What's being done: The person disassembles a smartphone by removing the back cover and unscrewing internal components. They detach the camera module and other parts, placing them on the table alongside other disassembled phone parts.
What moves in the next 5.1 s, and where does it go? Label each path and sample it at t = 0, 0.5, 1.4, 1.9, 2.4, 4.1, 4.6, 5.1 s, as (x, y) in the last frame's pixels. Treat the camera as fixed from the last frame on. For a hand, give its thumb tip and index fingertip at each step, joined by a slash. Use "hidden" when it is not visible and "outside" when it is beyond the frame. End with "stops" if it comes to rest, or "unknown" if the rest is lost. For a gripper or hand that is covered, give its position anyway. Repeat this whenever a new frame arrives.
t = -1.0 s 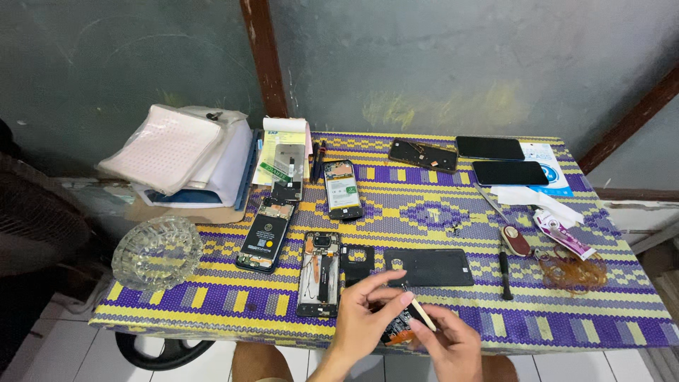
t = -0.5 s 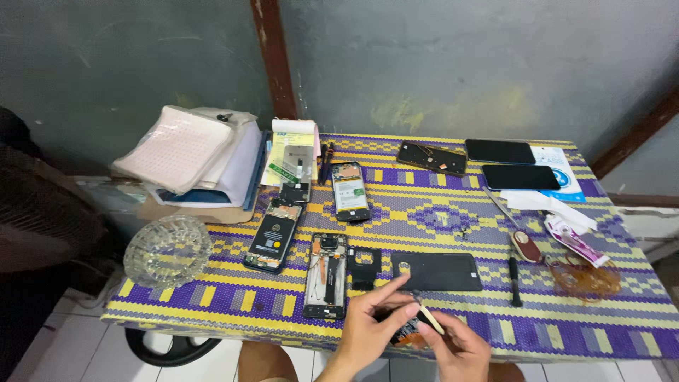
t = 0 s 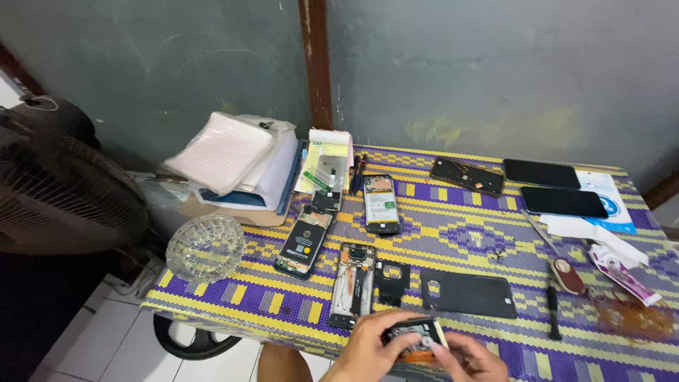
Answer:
black phone battery with orange pull tab: (415, 340) (406, 325) (414, 326) (415, 326) (413, 327) (318, 284) stops
left hand: (413, 335)/(420, 317) (390, 330)/(411, 319) (390, 322)/(414, 318) (391, 323)/(414, 317) (388, 324)/(414, 320) (311, 285)/(307, 274) stops
right hand: (433, 347)/(436, 338) (438, 337)/(431, 321) (431, 351)/(441, 346) stops

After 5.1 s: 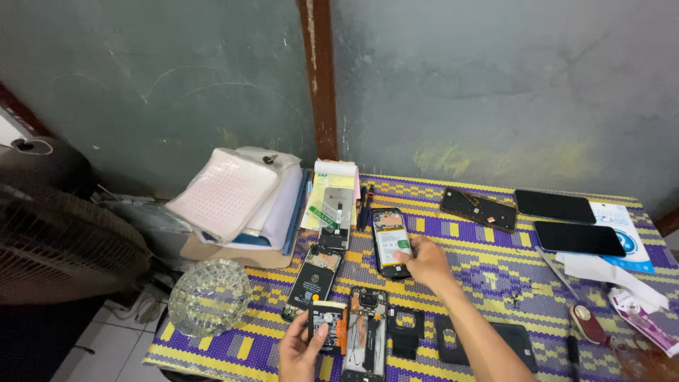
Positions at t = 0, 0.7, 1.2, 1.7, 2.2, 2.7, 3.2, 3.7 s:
black phone battery with orange pull tab: (328, 327) (328, 324) (328, 325) (327, 325) (299, 326) (343, 339) (365, 338) (362, 338)
opened smartphone with white-labelled battery: (392, 243) (395, 243) (414, 222) (397, 237) (433, 260) (374, 336) (379, 335) (371, 326)
left hand: (324, 331)/(312, 313) (324, 330)/(316, 313) (324, 332)/(319, 312) (324, 331)/(316, 315) (296, 332)/(289, 315) (344, 343)/(334, 321) (367, 336)/(348, 312) (366, 339)/(340, 316)
right hand: (396, 259)/(406, 254) (401, 257)/(408, 251) (420, 240)/(418, 234) (405, 249)/(404, 246) (435, 282)/(434, 266) (370, 364)/(374, 346) (377, 377)/(384, 326) (384, 377)/(389, 331)

